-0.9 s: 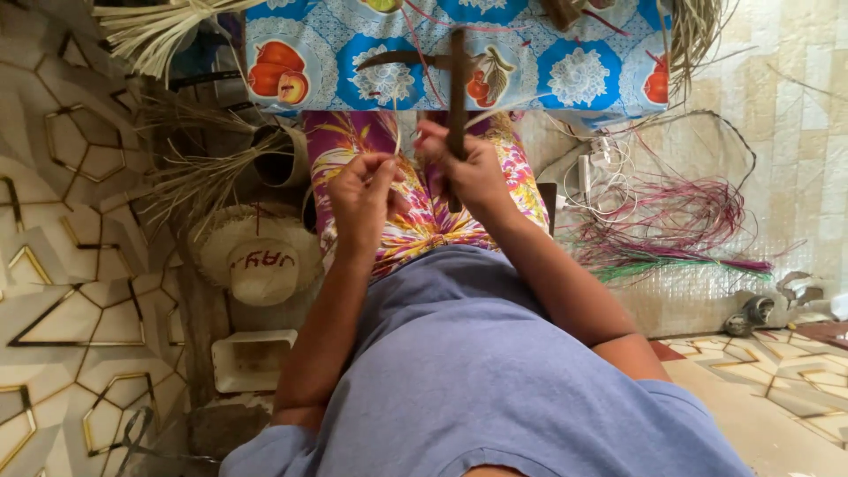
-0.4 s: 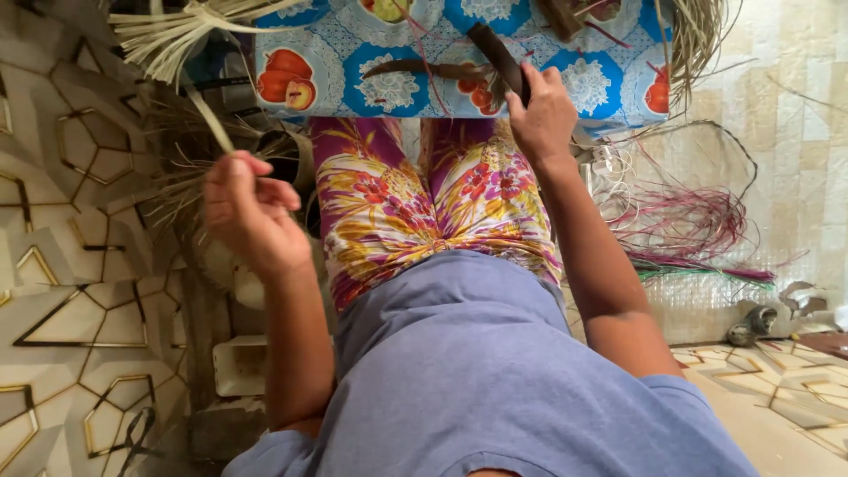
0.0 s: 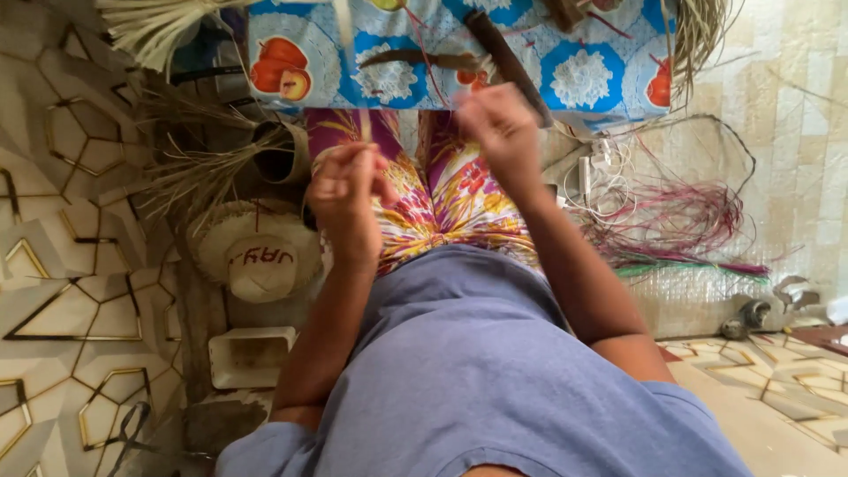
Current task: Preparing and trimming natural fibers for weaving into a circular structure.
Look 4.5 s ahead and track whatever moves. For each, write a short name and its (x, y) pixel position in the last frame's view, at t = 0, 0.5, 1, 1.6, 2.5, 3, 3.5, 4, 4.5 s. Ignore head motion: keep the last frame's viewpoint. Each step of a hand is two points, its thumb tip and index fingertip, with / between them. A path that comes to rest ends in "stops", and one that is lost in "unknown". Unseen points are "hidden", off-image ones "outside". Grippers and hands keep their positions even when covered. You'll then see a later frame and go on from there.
pale natural fiber strip: (358, 95) (471, 136) (434, 180) (428, 178) (415, 161) (429, 158) (415, 154) stops
left hand: (370, 156)/(377, 151) (383, 173)/(387, 174) (411, 187)/(424, 202) (311, 134)/(313, 145) (401, 142)/(403, 143) (354, 129)/(356, 132) (435, 155)/(433, 157) (403, 139)/(404, 146) (398, 140)/(401, 148)
right hand: (454, 116)/(455, 105) (520, 102)/(503, 116) (457, 142)/(455, 157) (559, 210)/(566, 223) (452, 187)/(455, 193) (569, 195)/(574, 202) (460, 171)/(453, 158) (461, 186)/(464, 190) (448, 188)/(442, 175)

